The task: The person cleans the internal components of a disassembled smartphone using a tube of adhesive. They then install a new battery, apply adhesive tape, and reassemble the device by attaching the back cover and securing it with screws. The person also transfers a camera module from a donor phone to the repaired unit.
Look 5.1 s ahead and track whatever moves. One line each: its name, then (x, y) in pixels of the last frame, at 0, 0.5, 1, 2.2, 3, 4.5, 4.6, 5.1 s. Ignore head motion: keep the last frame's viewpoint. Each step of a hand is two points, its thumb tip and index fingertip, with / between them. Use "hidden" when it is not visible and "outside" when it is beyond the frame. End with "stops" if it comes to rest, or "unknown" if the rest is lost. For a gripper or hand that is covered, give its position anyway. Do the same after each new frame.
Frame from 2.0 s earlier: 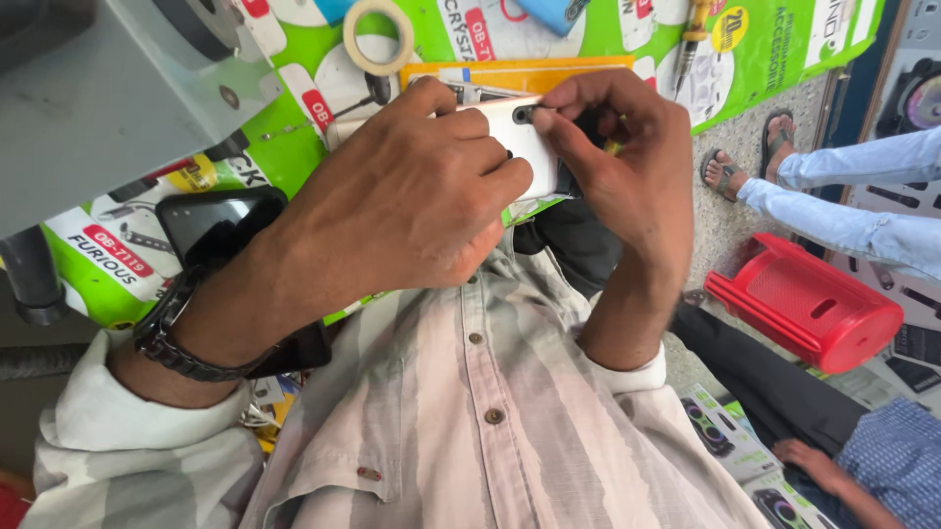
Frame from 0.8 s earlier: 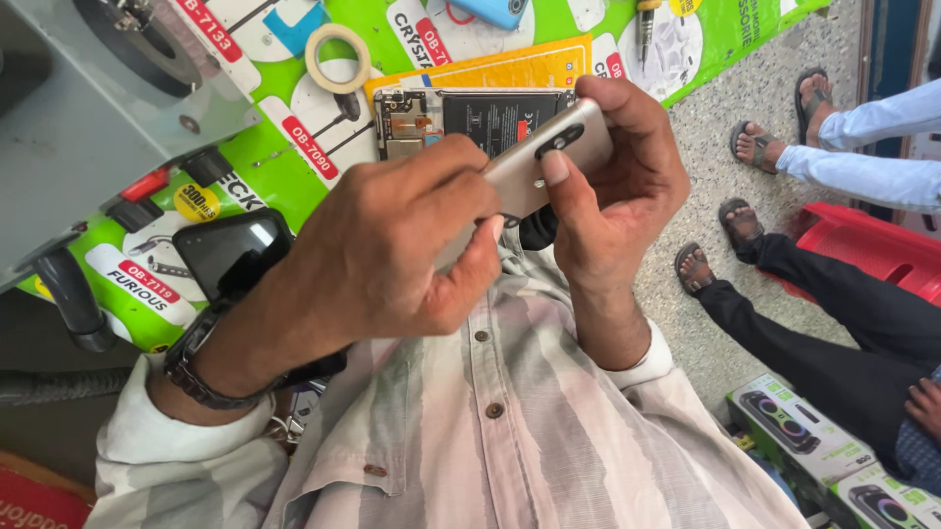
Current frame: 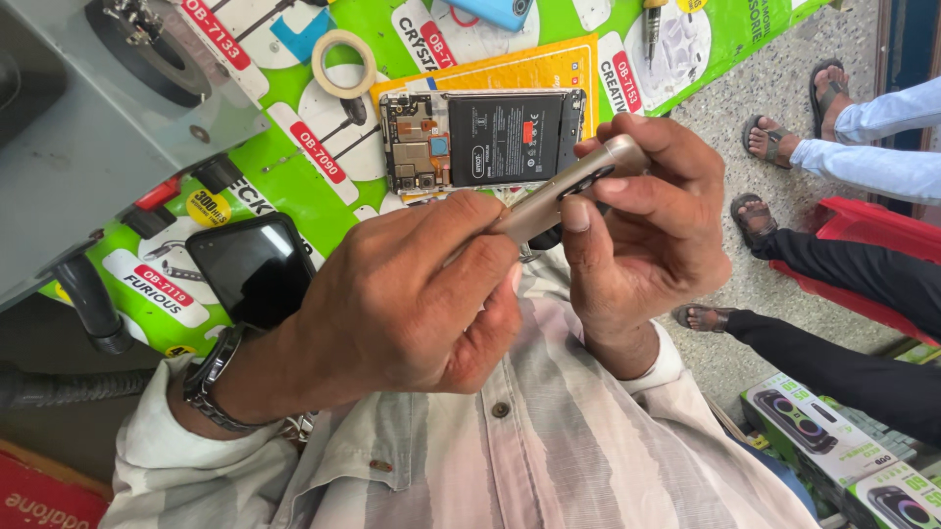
gold phone back cover: (537, 210) (531, 225) (533, 234) (530, 213) (537, 222) (505, 188) stops
small black camera lens cover: hidden hidden hidden hidden (519, 258) (566, 159) (562, 157) (555, 142)
left hand: (495, 276)/(495, 255) (498, 278)/(485, 258) (505, 282)/(482, 267) (497, 264)/(479, 263) (507, 268)/(488, 259) (509, 248)/(488, 231) (513, 251)/(494, 234) (517, 252)/(499, 235)
right hand: (568, 199)/(612, 179) (582, 211)/(614, 195) (589, 223)/(614, 206) (589, 197)/(696, 79) (594, 199)/(681, 72) (591, 167)/(600, 147) (585, 160)/(595, 146) (568, 152)/(589, 128)

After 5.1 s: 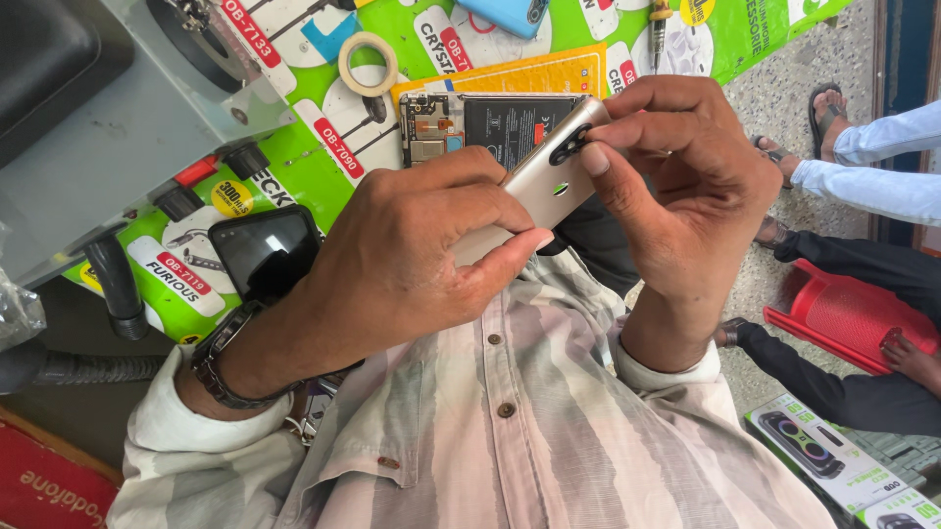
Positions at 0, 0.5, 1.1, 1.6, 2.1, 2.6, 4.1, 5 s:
gold phone back cover: (529, 191) (529, 194) (534, 198) (542, 202) (540, 218) (517, 255) (501, 251) (502, 256)
small black camera lens cover: (576, 144) (581, 165) (583, 154) (589, 157) (581, 171) (546, 185) (538, 205) (537, 204)
left hand: (538, 245)/(522, 228) (538, 248)/(520, 230) (547, 253)/(528, 234) (549, 263)/(529, 241) (548, 260)/(491, 242) (523, 218)/(524, 195) (509, 237)/(508, 217) (505, 235)/(504, 211)
right hand: (588, 153)/(609, 131) (599, 168)/(618, 140) (596, 162)/(623, 139) (604, 160)/(628, 141) (601, 171)/(703, 124) (566, 197)/(601, 147) (546, 202)/(560, 165) (545, 220)/(548, 174)

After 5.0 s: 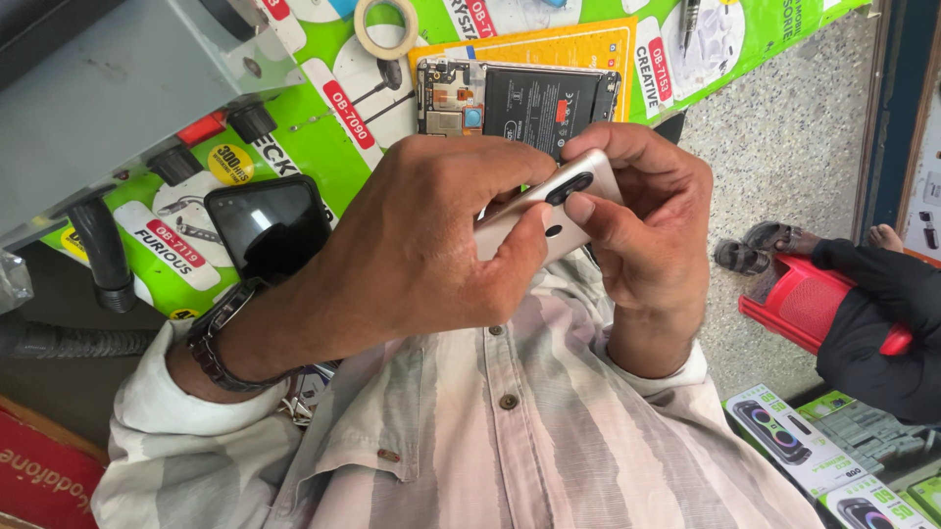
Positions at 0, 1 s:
right hand: (572, 206)/(578, 156) (573, 201)/(603, 162)

